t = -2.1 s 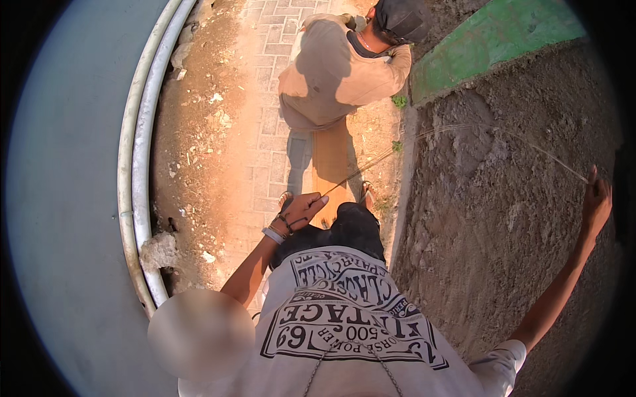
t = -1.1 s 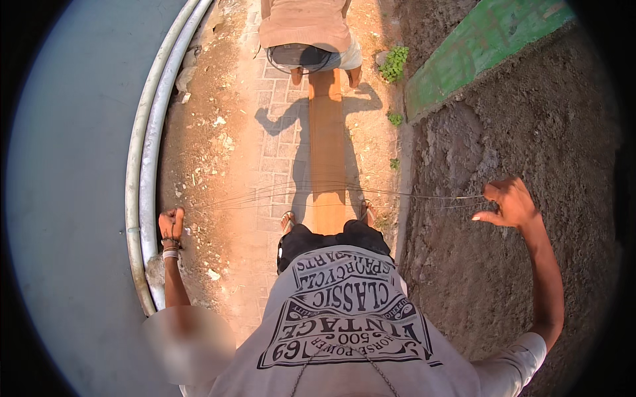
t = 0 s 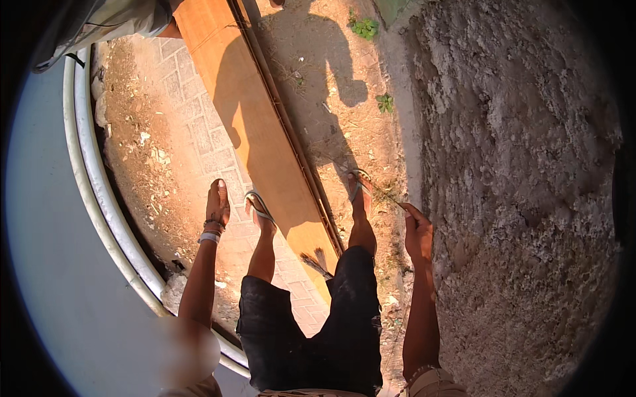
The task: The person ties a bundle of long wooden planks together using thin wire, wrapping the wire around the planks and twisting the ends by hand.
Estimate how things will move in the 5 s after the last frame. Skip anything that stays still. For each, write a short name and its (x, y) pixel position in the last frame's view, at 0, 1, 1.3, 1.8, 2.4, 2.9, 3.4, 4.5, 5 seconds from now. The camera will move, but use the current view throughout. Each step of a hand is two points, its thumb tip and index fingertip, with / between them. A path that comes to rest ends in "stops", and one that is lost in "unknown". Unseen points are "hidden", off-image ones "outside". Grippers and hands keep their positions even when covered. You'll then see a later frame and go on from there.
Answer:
length of thin tie wire: (386, 195) (341, 171) (331, 166) (326, 180) (291, 200) (294, 191) (291, 190) (288, 179) (283, 183)
left hand: (223, 185)/(219, 180) (267, 190)/(266, 189) (257, 206)/(254, 212) (271, 209)/(272, 217) (305, 198)/(315, 204) (312, 185)/(321, 186) (314, 183)/(322, 193) (310, 176)/(311, 180) (313, 166)/(313, 177)
right hand: (409, 214)/(404, 207) (315, 156)/(313, 152) (344, 170)/(344, 174) (337, 201)/(334, 204) (336, 184)/(332, 188) (318, 181)/(318, 185) (315, 187)/(323, 192) (318, 169)/(318, 170) (322, 184)/(322, 185)

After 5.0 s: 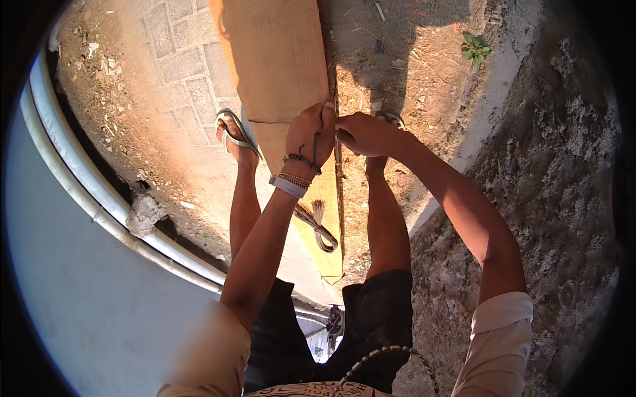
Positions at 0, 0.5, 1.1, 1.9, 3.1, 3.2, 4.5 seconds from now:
length of thin tie wire: (270, 122) (266, 128) (270, 140) (291, 110) (295, 109) (293, 108) (306, 100)
left hand: (331, 106)/(326, 121) (333, 106)/(321, 113) (360, 102)/(346, 109) (335, 122)/(322, 132) (329, 119)/(331, 139) (329, 119)/(331, 138) (378, 111)/(371, 108)
right hand: (337, 136)/(336, 135) (253, 150)/(260, 145) (279, 155)/(283, 160) (338, 106)/(350, 108) (342, 106)/(342, 104) (342, 106)/(342, 105) (339, 116)/(352, 119)

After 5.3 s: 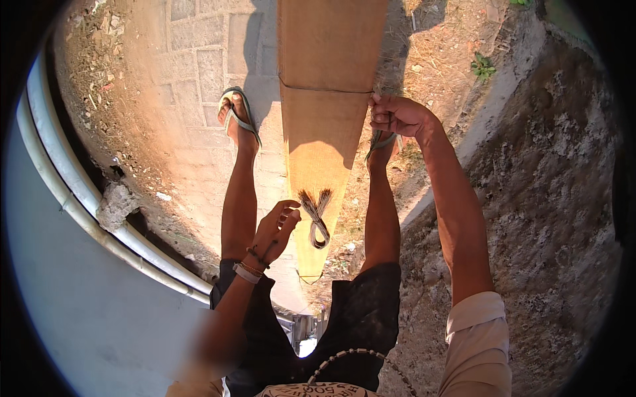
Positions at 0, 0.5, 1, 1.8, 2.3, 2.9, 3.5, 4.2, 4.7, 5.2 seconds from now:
bundle of long wooden planks: (324, 97) (324, 97) (342, 110) (338, 104) (338, 108) (339, 105) (340, 102) stops
length of thin tie wire: (326, 90) (331, 87) (348, 89) (340, 90) (342, 87) (343, 90) (339, 91) (344, 91) (339, 93) (330, 82)
left hand: (296, 212)/(297, 207) (280, 168)/(279, 163) (386, 16)/outside (383, 17)/outside (380, 16)/outside unknown
right hand: (376, 96)/(372, 104) (385, 99)/(389, 106) (382, 76)/(380, 79) (386, 95)/(383, 88) (371, 88)/(368, 99) (385, 84)/(387, 89) (368, 108)/(369, 108) (369, 77)/(371, 90) (380, 115)/(378, 106) (377, 95)/(387, 80)

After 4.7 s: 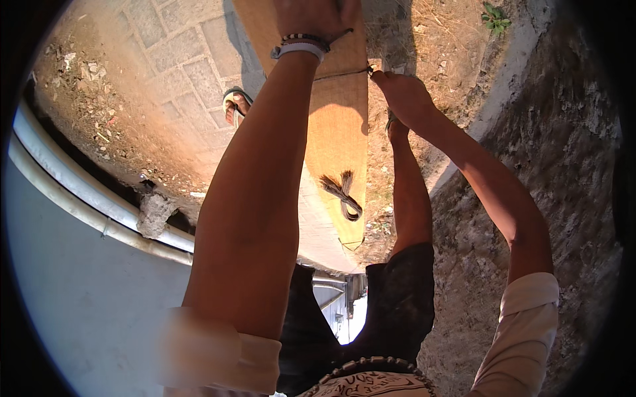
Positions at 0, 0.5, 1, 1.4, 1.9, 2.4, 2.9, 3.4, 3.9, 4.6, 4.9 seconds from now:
bundle of long wooden planks: (338, 94) (341, 95) (336, 87) (333, 75) (317, 42) stops
length of thin tie wire: (341, 74) (322, 76) stops
looped bundle of spare wires: (345, 197) (345, 197) (345, 197) (345, 197) (345, 197) (345, 197) (345, 197) (345, 197) (345, 197) (346, 196) (312, 228)
left hand: outside outside (286, 48)/(254, 42) (327, 116)/(289, 105) (232, 143)/(238, 135) (209, 216)/(216, 207) (153, 227)/(158, 211) (206, 208)/(199, 187) (202, 240)/(186, 212) (201, 261)/(177, 244) (207, 262)/(176, 238)
right hand: (391, 90)/(387, 80) (380, 73)/(390, 52) (414, 77)/(403, 77) (417, 91)/(396, 84) (388, 128)/(393, 123) (446, 276)/(448, 268) (330, 275)/(335, 266) (282, 271)/(277, 263) (287, 238)/(289, 230) (339, 184)/(355, 182) (307, 213)/(316, 209)

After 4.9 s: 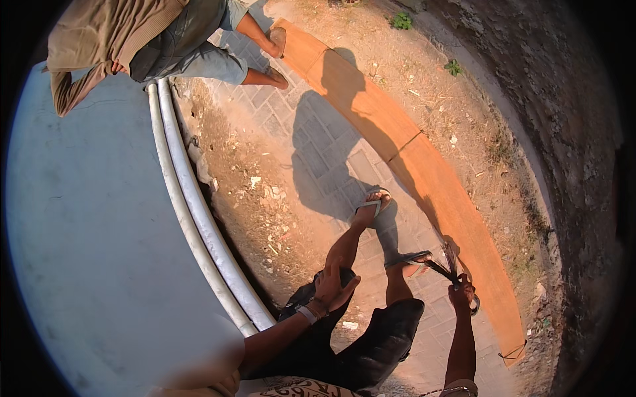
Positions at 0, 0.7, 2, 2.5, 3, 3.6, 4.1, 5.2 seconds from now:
looped bundle of spare wires: (457, 281) (360, 182) (328, 150) (333, 164) (354, 232) (337, 291) (311, 263) (227, 136)
left hand: (357, 277)/(336, 252) (333, 69)/(317, 53) (328, 63)/(327, 64) (313, 85)/(313, 89) (271, 204)/(272, 207) (270, 255)/(272, 259) (233, 201)/(240, 198) (202, 219)/(210, 223)
right hand: (454, 285)/(461, 278) (365, 214)/(370, 217) (324, 186)/(333, 193) (331, 199)/(338, 203) (353, 244)/(359, 239) (359, 269)/(366, 270) (322, 268)/(327, 269) (247, 164)/(248, 166)

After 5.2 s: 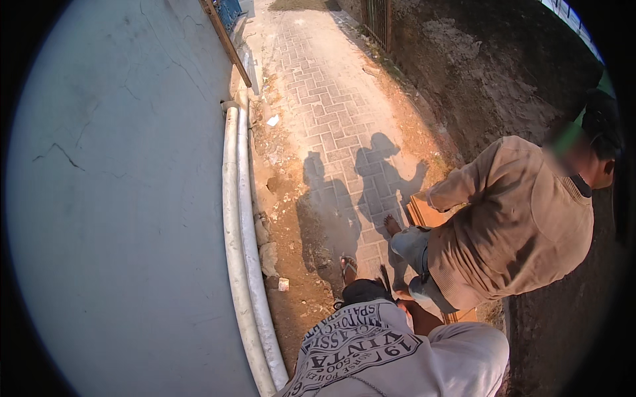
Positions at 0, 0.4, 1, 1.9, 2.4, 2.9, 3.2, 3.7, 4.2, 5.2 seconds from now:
looped bundle of spare wires: (386, 281) (386, 274) (333, 287) (340, 303) (341, 346) (337, 335) (378, 356) (394, 301) (390, 243) (460, 147)
left hand: (308, 335)/(311, 339) (278, 254)/(280, 257) (280, 196)/(279, 198) (319, 217)/(316, 218) (315, 230)/(311, 230) (336, 230)/(334, 229) (334, 204)/(335, 202) (315, 170)/(315, 172) (335, 161)/(333, 165) (474, 148)/(474, 149)
right hand: (389, 307)/(387, 307) (378, 289)/(380, 293) (304, 294)/(302, 301) (315, 303)/(312, 302) (336, 333)/(334, 332) (326, 321)/(325, 320) (388, 344)/(382, 347) (389, 296)/(385, 300) (378, 240)/(378, 246) (432, 153)/(441, 159)

